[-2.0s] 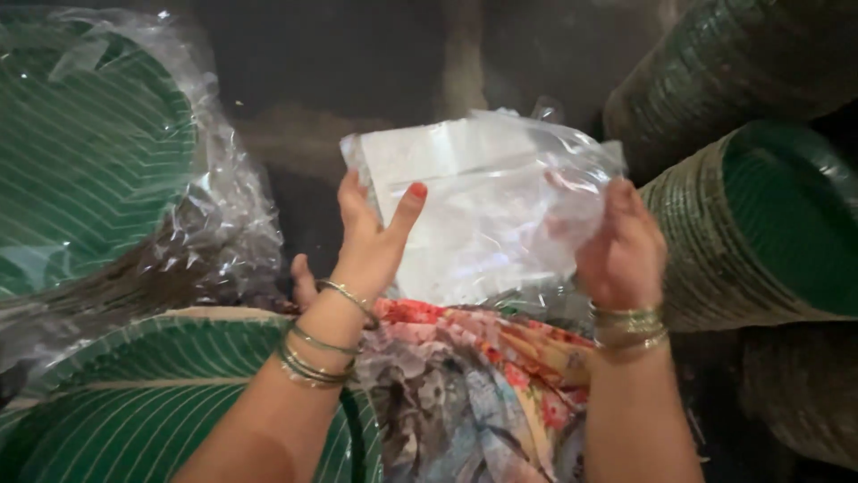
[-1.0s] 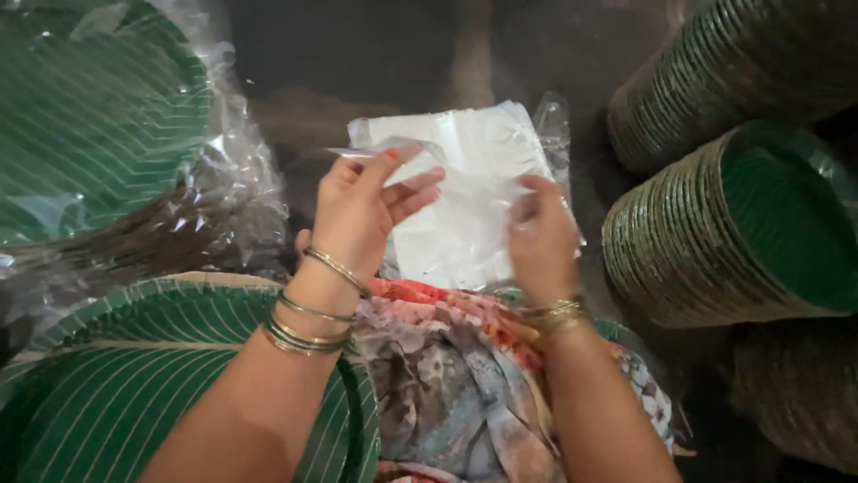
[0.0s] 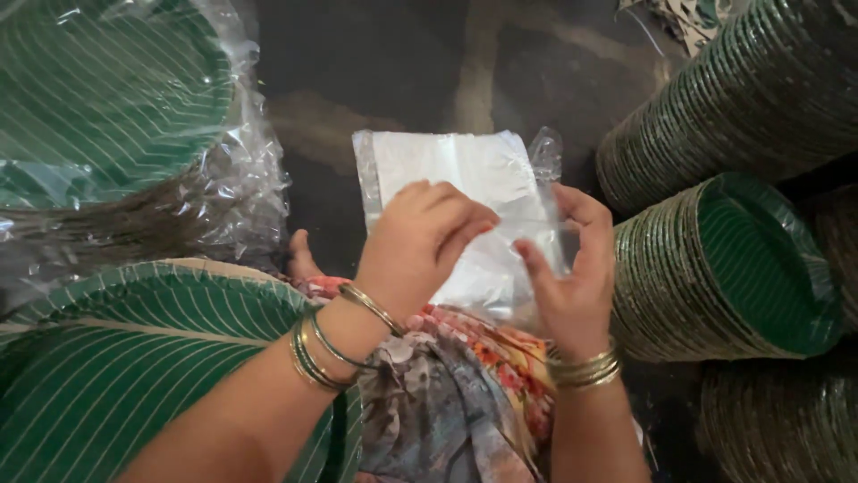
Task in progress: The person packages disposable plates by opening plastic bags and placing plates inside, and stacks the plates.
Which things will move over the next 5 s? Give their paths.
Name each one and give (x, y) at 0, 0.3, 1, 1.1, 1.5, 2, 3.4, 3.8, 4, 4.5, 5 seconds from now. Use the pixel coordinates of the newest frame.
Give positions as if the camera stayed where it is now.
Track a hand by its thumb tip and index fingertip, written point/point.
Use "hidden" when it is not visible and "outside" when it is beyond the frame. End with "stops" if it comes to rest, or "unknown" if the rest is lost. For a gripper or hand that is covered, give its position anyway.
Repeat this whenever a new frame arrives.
clear plastic bag: (496, 255) (479, 274) (488, 283) (487, 283) (488, 294) (480, 291) (476, 266) (490, 235) (519, 227) (404, 235) (50, 272)
left hand: (485, 223)/(484, 218) (502, 244)/(477, 252) (494, 251)/(498, 247) (493, 262)/(497, 245) (516, 245)/(485, 268) (496, 239)/(496, 235) (480, 220)/(484, 208) (403, 186)/(414, 152) (381, 172)/(392, 151) (288, 157)/(343, 134) (20, 292)/(69, 242)
right hand: (524, 221)/(552, 199) (532, 243)/(523, 263) (541, 230)/(537, 240) (530, 234)/(532, 233) (538, 230)/(528, 255) (545, 222)/(530, 234) (516, 249)/(521, 237) (602, 232)/(593, 175) (677, 229)/(683, 176) (545, 241)/(534, 191) (361, 241)/(327, 222)

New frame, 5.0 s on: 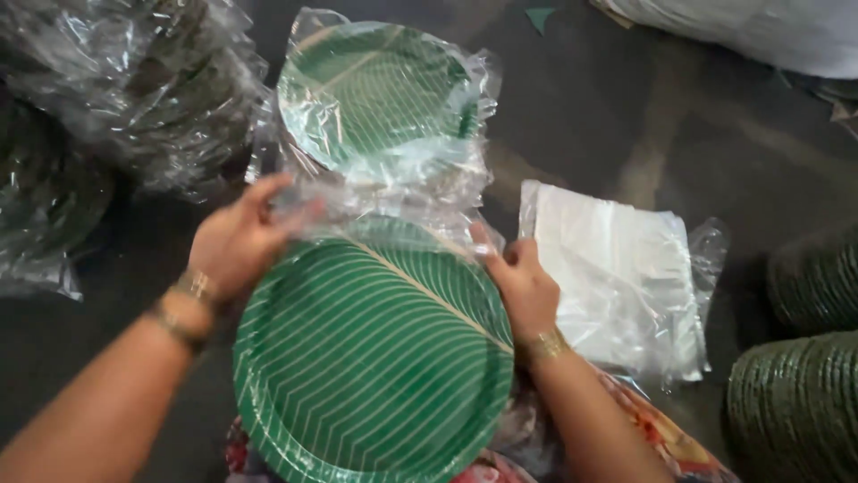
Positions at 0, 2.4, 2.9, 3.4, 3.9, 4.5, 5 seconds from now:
clear plastic bag: (382, 215) (459, 126) stops
left hand: (274, 235)/(320, 210) (471, 317)/(471, 279) (481, 367)/(476, 362) (479, 399)/(488, 391) (469, 409)/(477, 396) (460, 399)/(468, 387) (460, 392)/(469, 381)

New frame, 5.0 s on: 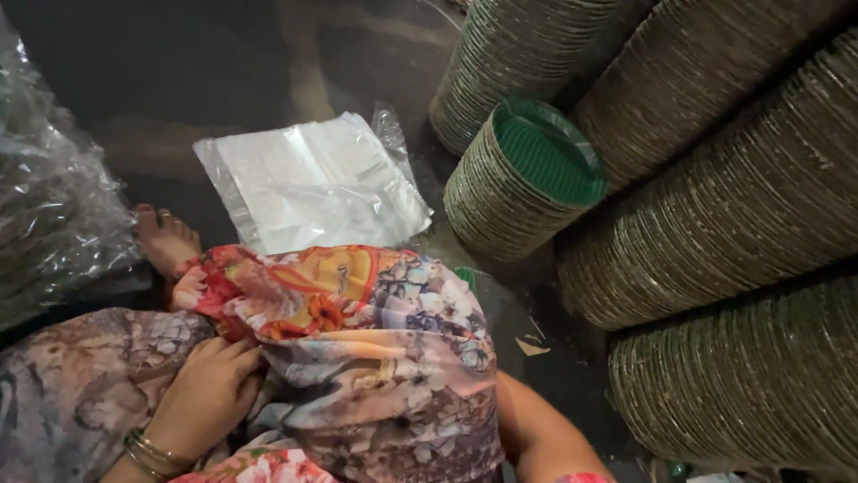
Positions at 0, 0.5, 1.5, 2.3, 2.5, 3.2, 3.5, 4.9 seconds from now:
small stack of green leaf-print plates: hidden hidden (506, 154) (397, 222) (397, 235) (347, 233) (326, 259) (319, 307)
green paper plate with brown underside: hidden hidden hidden (396, 204) (402, 216) (391, 239) hidden (530, 387)
left hand: (254, 378)/(259, 361) (264, 308)/(261, 283) (292, 285)/(279, 291) (384, 293)/(380, 206) (389, 309)/(386, 223) (350, 305)/(322, 224) (254, 282)/(242, 230) (235, 299)/(235, 266)
right hand: (520, 333)/(521, 323) (519, 327)/(517, 320) (499, 193)/(504, 175) (426, 310)/(427, 275) (435, 303)/(433, 278) (436, 310)/(428, 291) unknown

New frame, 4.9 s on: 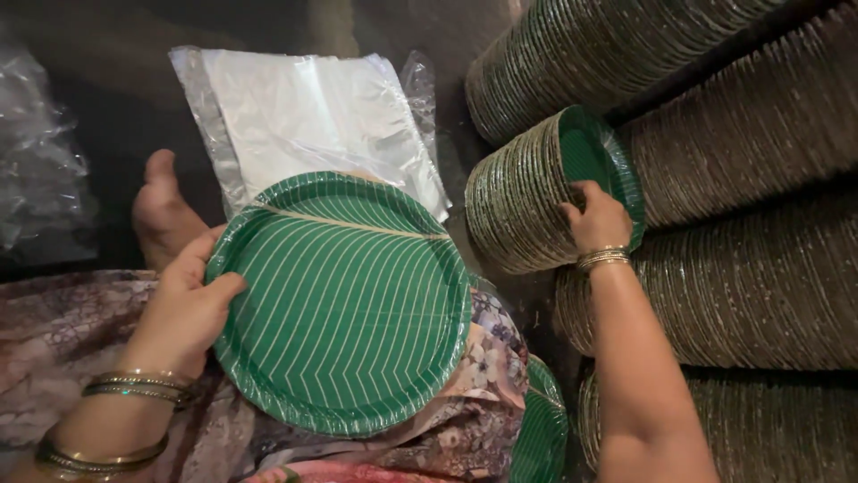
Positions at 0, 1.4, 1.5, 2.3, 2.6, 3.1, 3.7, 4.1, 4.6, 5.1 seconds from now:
small stack of green leaf-print plates: (341, 303) (423, 368) (426, 371) (426, 377) (414, 368) (372, 284) (242, 282) (337, 330) (390, 367) (385, 376)
green paper plate with brown underside: hidden hidden hidden (491, 335) (463, 328) (531, 312) (539, 210) (556, 407) stops
left hand: (244, 277)/(249, 232) outside/(393, 389) outside/(397, 397) outside/(407, 430) outside/(380, 401) (303, 347)/(282, 230) (7, 444)/outside (167, 456)/(202, 342) outside/(362, 470) outside/(337, 459)
right hand: (563, 204)/(576, 186) (428, 428)/(446, 423) (432, 435)/(457, 440) (434, 427)/(437, 444) (431, 415)/(421, 398) (519, 438)/(523, 364) (579, 305)/(602, 309) (503, 312)/(498, 290) (469, 415)/(504, 420) (484, 420)/(501, 453)

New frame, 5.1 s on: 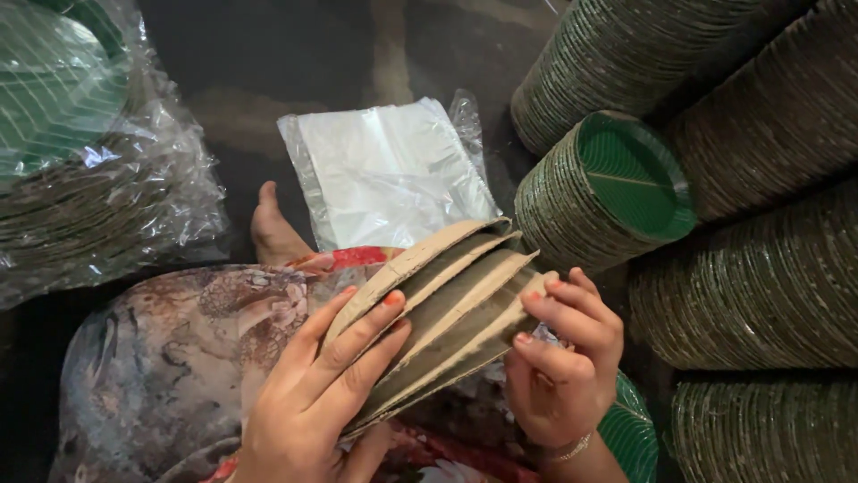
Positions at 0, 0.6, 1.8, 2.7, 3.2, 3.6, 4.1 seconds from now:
small stack of green leaf-print plates: (436, 329) (448, 335) (136, 363) stops
clear plastic bag: hidden hidden (402, 168) (415, 142) (367, 172) (319, 199) (374, 205)
left hand: (389, 416)/(401, 328) (389, 418)/(415, 358) (248, 182)/(252, 142) (413, 227)/(394, 161) (381, 179)/(388, 169) (391, 193)/(380, 200) (367, 165)/(373, 171)
right hand: (515, 325)/(528, 335) (509, 326)/(510, 317) (424, 207)/(436, 185) (476, 148)/(467, 145) (467, 165)/(469, 157) (400, 201)/(403, 190) (411, 194)/(406, 192)

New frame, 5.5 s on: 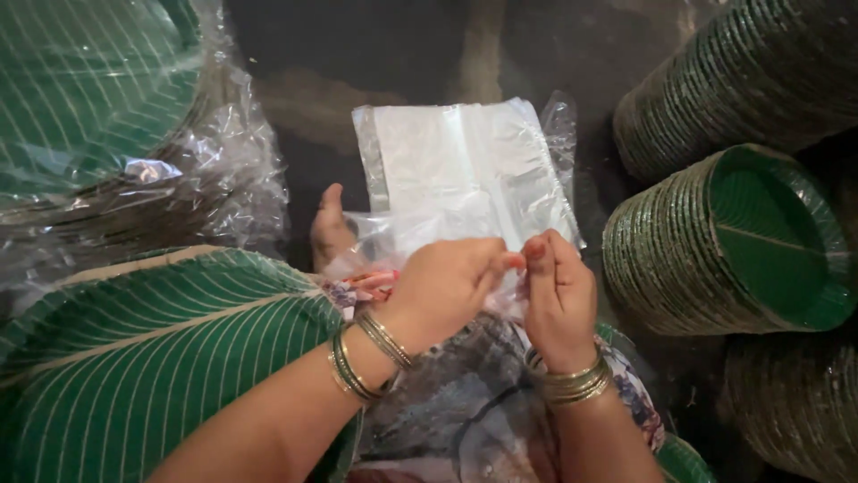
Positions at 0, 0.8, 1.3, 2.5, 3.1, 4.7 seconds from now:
small stack of green leaf-print plates: (161, 382) (161, 382) (161, 382) (161, 382) (161, 382) (438, 368)
clear plastic bag: (436, 248) (435, 258) (436, 258) (467, 233) (367, 219) (425, 361)
left hand: (507, 260)/(488, 270) (518, 248)/(496, 266) (503, 271)/(484, 267) (363, 182)/(372, 169) (234, 135)/(228, 133) (298, 351)/(298, 314)
right hand: (539, 243)/(525, 262) (545, 243)/(537, 275) (501, 263)/(514, 227) (613, 250)/(623, 209) (539, 271)/(508, 217) (605, 477)/(588, 444)

